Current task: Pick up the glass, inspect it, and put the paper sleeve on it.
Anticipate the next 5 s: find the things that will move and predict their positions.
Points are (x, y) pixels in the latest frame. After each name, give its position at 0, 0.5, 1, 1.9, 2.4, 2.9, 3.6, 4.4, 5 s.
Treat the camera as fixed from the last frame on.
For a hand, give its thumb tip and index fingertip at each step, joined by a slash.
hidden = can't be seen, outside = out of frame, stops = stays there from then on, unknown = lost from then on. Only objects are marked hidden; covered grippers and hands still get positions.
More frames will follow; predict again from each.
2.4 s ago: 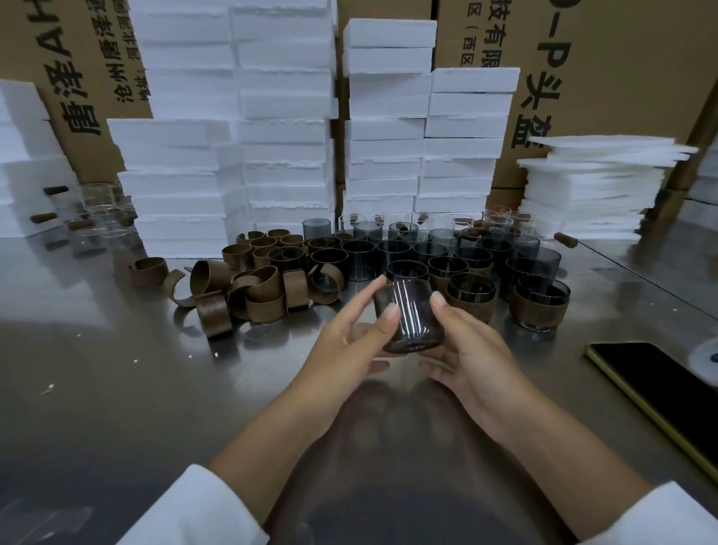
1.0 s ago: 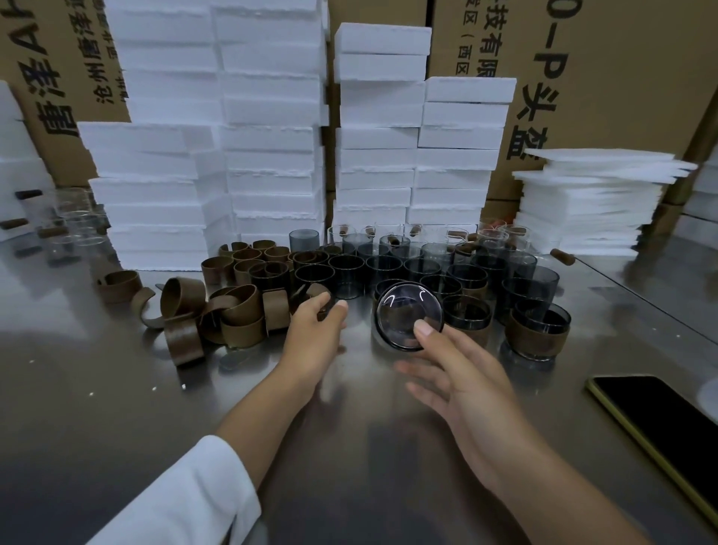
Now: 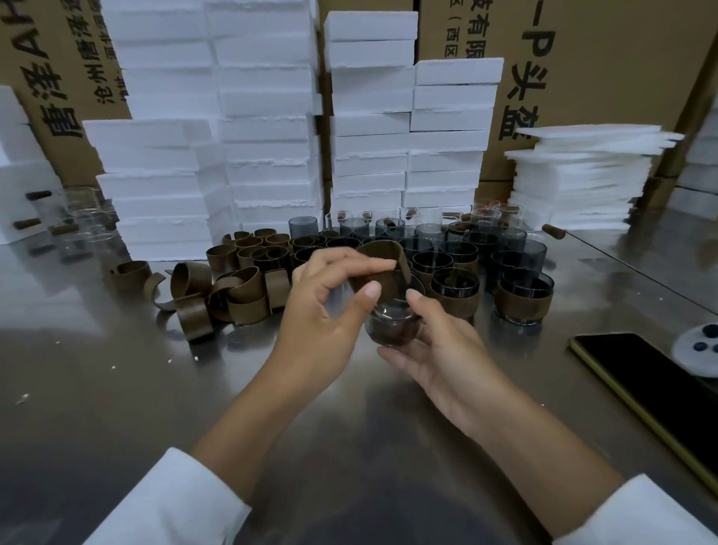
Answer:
smoky gray glass cup: (392, 315) (397, 309) (408, 314) (408, 304) (407, 303) (401, 298) (396, 298) (394, 308) (472, 324)
brown paper sleeve: (381, 267) (388, 268) (405, 291) (410, 291) (408, 295) (401, 297) (395, 316) (394, 308) (472, 330)
left hand: (381, 283)/(394, 260) (397, 295)/(379, 232) (399, 314)/(401, 252) (389, 293)/(397, 269) (383, 285)/(398, 275) (381, 293)/(409, 295) (363, 296)/(390, 289) (374, 302)/(379, 290) (367, 304)/(376, 296)
right hand: (403, 291)/(382, 303) (409, 294)/(399, 267) (433, 276)/(393, 276) (428, 279)/(405, 276) (431, 280)/(405, 281) (433, 271)/(387, 281) (429, 278)/(389, 280) (398, 304)/(399, 273) (440, 321)/(488, 282)

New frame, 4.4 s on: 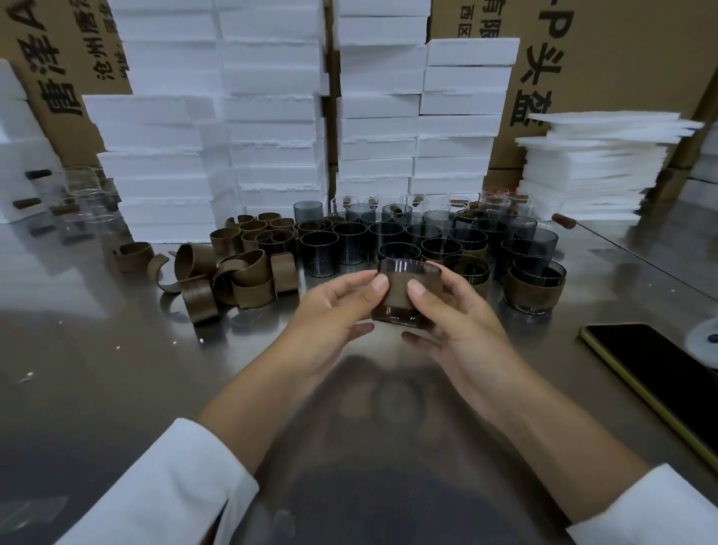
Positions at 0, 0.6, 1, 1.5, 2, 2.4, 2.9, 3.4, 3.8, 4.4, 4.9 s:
smoky gray glass cup: (405, 292) (482, 311) (498, 296) (473, 274) stops
brown paper sleeve: (405, 292) (482, 317) (497, 303) (473, 282) stops
smoky gray glass cup: (320, 253) (320, 253) (320, 253) (320, 253) (314, 250) (331, 273) (364, 295) (378, 284) (388, 283) (375, 288) (369, 295)
left hand: (386, 286)/(389, 275) (377, 289)/(386, 280) (366, 283)/(377, 276) (363, 287)/(372, 278) (288, 267)/(299, 262) (270, 260)/(291, 256) (292, 257)/(312, 251) (342, 249)/(371, 242) (354, 265)/(382, 253) (336, 255)/(372, 250) (351, 257)/(385, 253)
right hand: (412, 287)/(410, 257) (449, 308)/(499, 270) (473, 299)/(534, 262) (479, 283)/(498, 253) (321, 263)/(320, 226) (314, 283)/(338, 270) (331, 303)/(358, 268) (345, 282)/(379, 267) (352, 279)/(386, 264) (342, 293)/(370, 272) (324, 309)/(357, 268)

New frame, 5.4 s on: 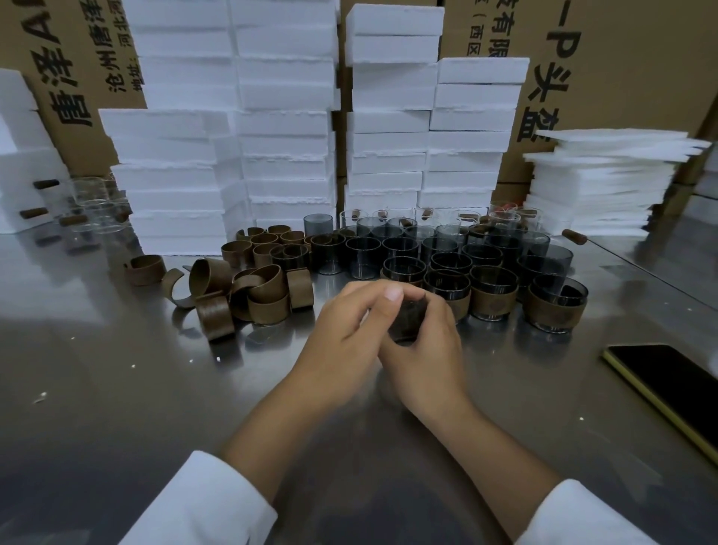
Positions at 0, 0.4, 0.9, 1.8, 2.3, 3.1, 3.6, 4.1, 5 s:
smoky gray glass cup: (405, 315) (408, 314) (397, 310) (408, 314) (390, 311) (388, 299) (396, 296) (390, 295) (399, 290)
left hand: (400, 283)/(431, 291) (371, 278)/(405, 290) (366, 278)/(397, 270) (373, 273)/(404, 278) (409, 321)/(392, 289) (410, 306)/(388, 266) (418, 316)/(397, 265) (410, 318)/(395, 257) (417, 315)/(403, 262)
right hand: (366, 322)/(394, 293) (375, 315)/(407, 293) (360, 322)/(389, 288) (376, 311)/(399, 296) (356, 330)/(388, 284) (416, 290)/(388, 298) (421, 290)/(368, 290) (415, 291)/(363, 317) (430, 285)/(371, 281)

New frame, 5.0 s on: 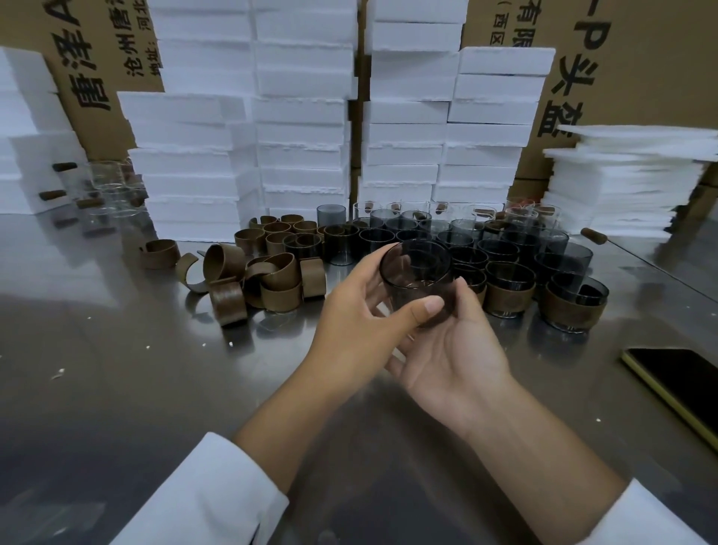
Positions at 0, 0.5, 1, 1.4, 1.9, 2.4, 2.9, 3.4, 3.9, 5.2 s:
smoky gray glass cup: (417, 281) (411, 284) (403, 288) (407, 286) (410, 278) (411, 289) (405, 277) (411, 280) (408, 283) (405, 279)
left hand: (433, 308)/(421, 253) (427, 316)/(412, 244) (407, 270)/(407, 277) (411, 278)/(419, 282) (393, 256)/(428, 265) (408, 282)/(406, 281) (388, 267)/(416, 274) (390, 266)/(412, 280) (400, 273)/(422, 284) (393, 271)/(403, 274)
right hand: (447, 278)/(386, 272) (434, 284)/(396, 299) (426, 256)/(392, 276) (419, 263)/(401, 272) (446, 255)/(412, 262) (416, 271)/(411, 276) (427, 265)/(415, 265) (426, 263)/(395, 283) (411, 271)/(413, 269) (419, 267)/(415, 273)

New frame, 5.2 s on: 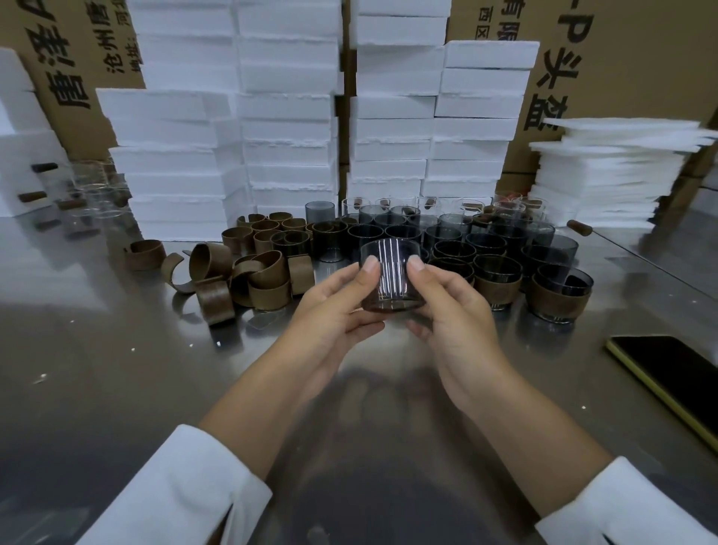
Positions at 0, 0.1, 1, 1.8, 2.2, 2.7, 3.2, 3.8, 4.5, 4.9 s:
smoky gray glass cup: (392, 274) (393, 276) (392, 271) (401, 273) (399, 279) (398, 290) (405, 290) (407, 284) (412, 278) (409, 274)
brown paper sleeve: (301, 274) (301, 274) (301, 274) (302, 265) (330, 270) (391, 250) (403, 259) (408, 262) stops
left hand: (378, 265)/(390, 269) (375, 262)/(392, 269) (379, 265)/(383, 276) (315, 268)/(325, 274) (319, 267)/(314, 250) (380, 252)/(386, 253) (412, 276)/(399, 220) (395, 284)/(393, 237) (391, 286)/(406, 251) (387, 276)/(386, 255)
right hand: (405, 261)/(402, 268) (413, 262)/(405, 271) (387, 276)/(391, 265) (402, 271)/(394, 277) (400, 271)/(398, 279) (402, 273)/(383, 287) (441, 249)/(389, 256) (413, 261)/(402, 253) (428, 261)/(405, 266) (430, 255)/(406, 257)

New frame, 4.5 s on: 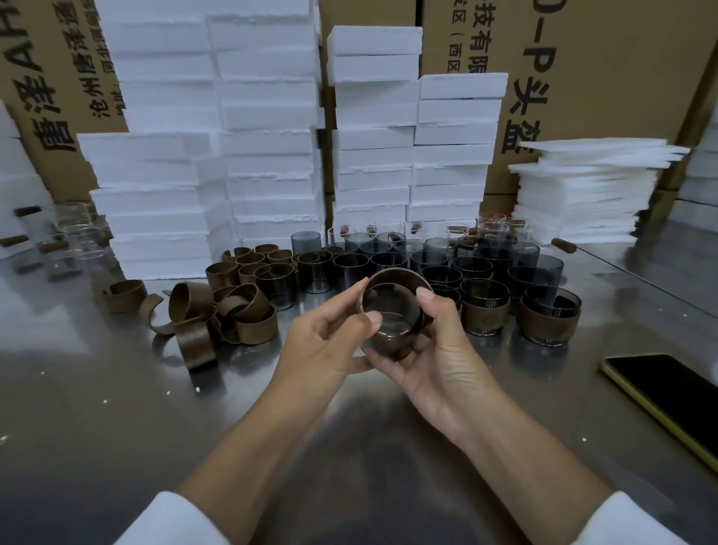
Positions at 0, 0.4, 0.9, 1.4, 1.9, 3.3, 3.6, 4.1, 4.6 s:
smoky gray glass cup: (395, 311) (392, 307) (387, 307) (389, 309) (383, 311) (452, 317) (450, 316) (443, 316) (438, 321)
brown paper sleeve: (396, 301) (392, 297) (386, 311) (381, 318) (383, 298) (451, 326) (448, 324) (437, 326) (429, 329)
smoky gray glass cup: (276, 285) (276, 285) (276, 285) (276, 285) (276, 285) (276, 285) (276, 285) (274, 279) (299, 295)
left hand: (374, 320)/(388, 283) (369, 311)/(369, 287) (373, 320)/(375, 296) (376, 328)/(370, 290) (355, 316)/(350, 287) (357, 333)/(368, 317) (349, 317)/(349, 300) (310, 297)/(274, 264) (311, 291)/(298, 294)
right hand: (409, 293)/(386, 299) (410, 288)/(387, 291) (422, 285)/(377, 296) (408, 291)/(375, 301) (405, 301)/(388, 300) (436, 321)/(482, 285) (440, 322)/(473, 287) (420, 323)/(423, 294) (411, 328)/(409, 302)

